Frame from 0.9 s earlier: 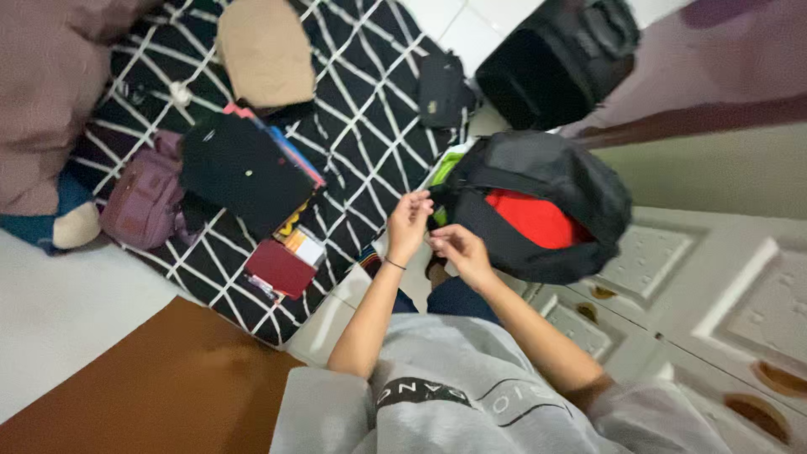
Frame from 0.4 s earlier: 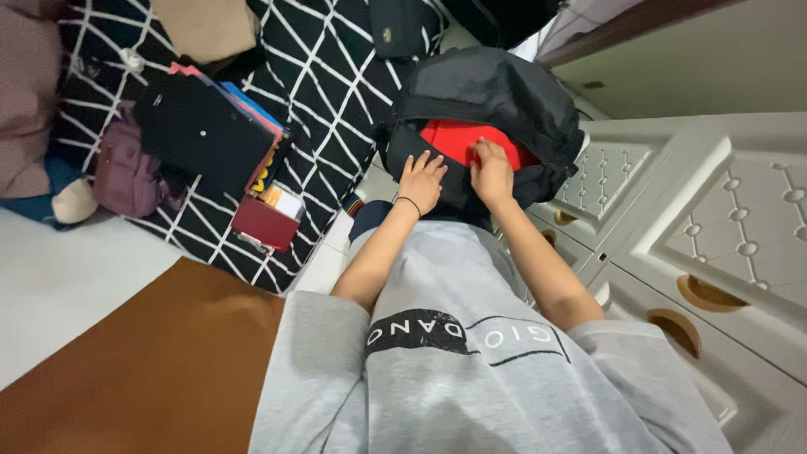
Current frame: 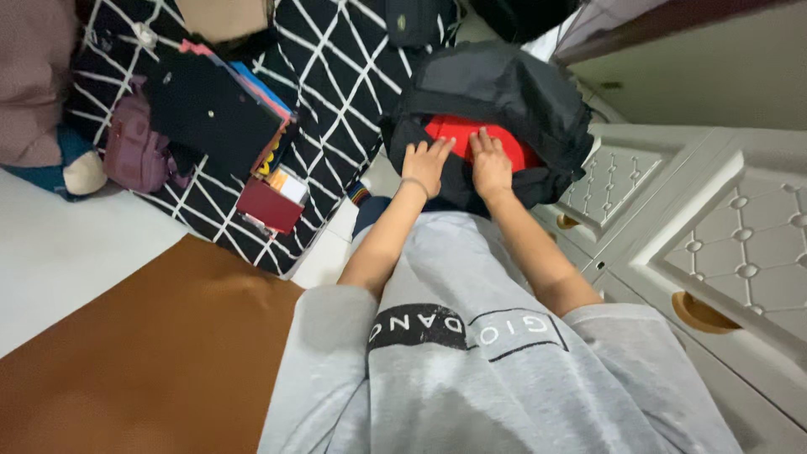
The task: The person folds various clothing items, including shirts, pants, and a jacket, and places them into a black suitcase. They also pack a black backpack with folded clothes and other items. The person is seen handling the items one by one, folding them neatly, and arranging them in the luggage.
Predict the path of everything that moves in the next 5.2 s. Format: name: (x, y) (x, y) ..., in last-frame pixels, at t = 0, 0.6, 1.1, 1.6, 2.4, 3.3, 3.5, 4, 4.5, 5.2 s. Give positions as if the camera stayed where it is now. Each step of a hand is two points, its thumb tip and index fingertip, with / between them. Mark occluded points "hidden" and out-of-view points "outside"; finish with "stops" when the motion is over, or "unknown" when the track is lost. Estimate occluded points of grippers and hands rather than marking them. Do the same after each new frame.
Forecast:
folded red polo shirt: (477, 140) (479, 138) (477, 140) (347, 146) (198, 161) (233, 148) (235, 143) (211, 112) stops
left hand: (435, 178)/(451, 140) (447, 181)/(445, 163) (445, 131)/(455, 139) (275, 200)/(282, 185) (145, 195)/(152, 185) (229, 201)/(233, 201) (233, 200)/(231, 201) (275, 167)/(277, 160) (440, 151)/(447, 126) (433, 183)/(438, 164)
right hand: (474, 166)/(472, 137) (475, 155)/(476, 138) (456, 161)/(451, 140) (342, 200)/(310, 179) (160, 151)/(142, 152) (228, 163)/(214, 160) (252, 173)/(233, 166) (257, 168)/(253, 158) (476, 142)/(476, 133) (480, 142)/(484, 121)

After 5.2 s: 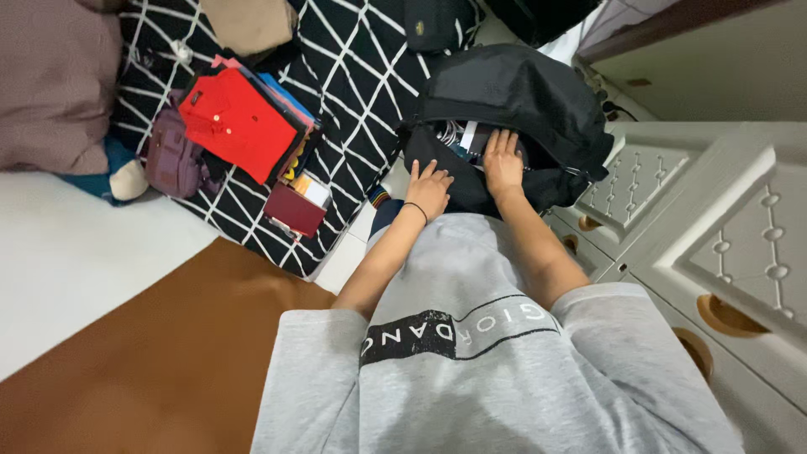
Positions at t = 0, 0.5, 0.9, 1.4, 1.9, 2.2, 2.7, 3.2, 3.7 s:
black spiral notebook with white papers: (494, 143) (492, 146) (459, 143) (309, 213) (288, 270) (275, 281) (252, 256) (246, 257) (232, 244)
left hand: (445, 198)/(450, 178) (453, 182)/(450, 160) (439, 171)/(409, 135) (274, 238)/(280, 221) (267, 284)/(259, 277) (294, 297)/(289, 294) (275, 279)/(265, 279) (278, 283)/(265, 281) (296, 249)/(294, 243)
right hand: (495, 154)/(499, 131) (489, 158)/(489, 140) (496, 152)/(496, 133) (339, 188)/(335, 158) (312, 238)/(313, 227) (288, 281)/(299, 264) (271, 254)/(274, 249) (281, 256)/(273, 231) (292, 249)/(293, 244)

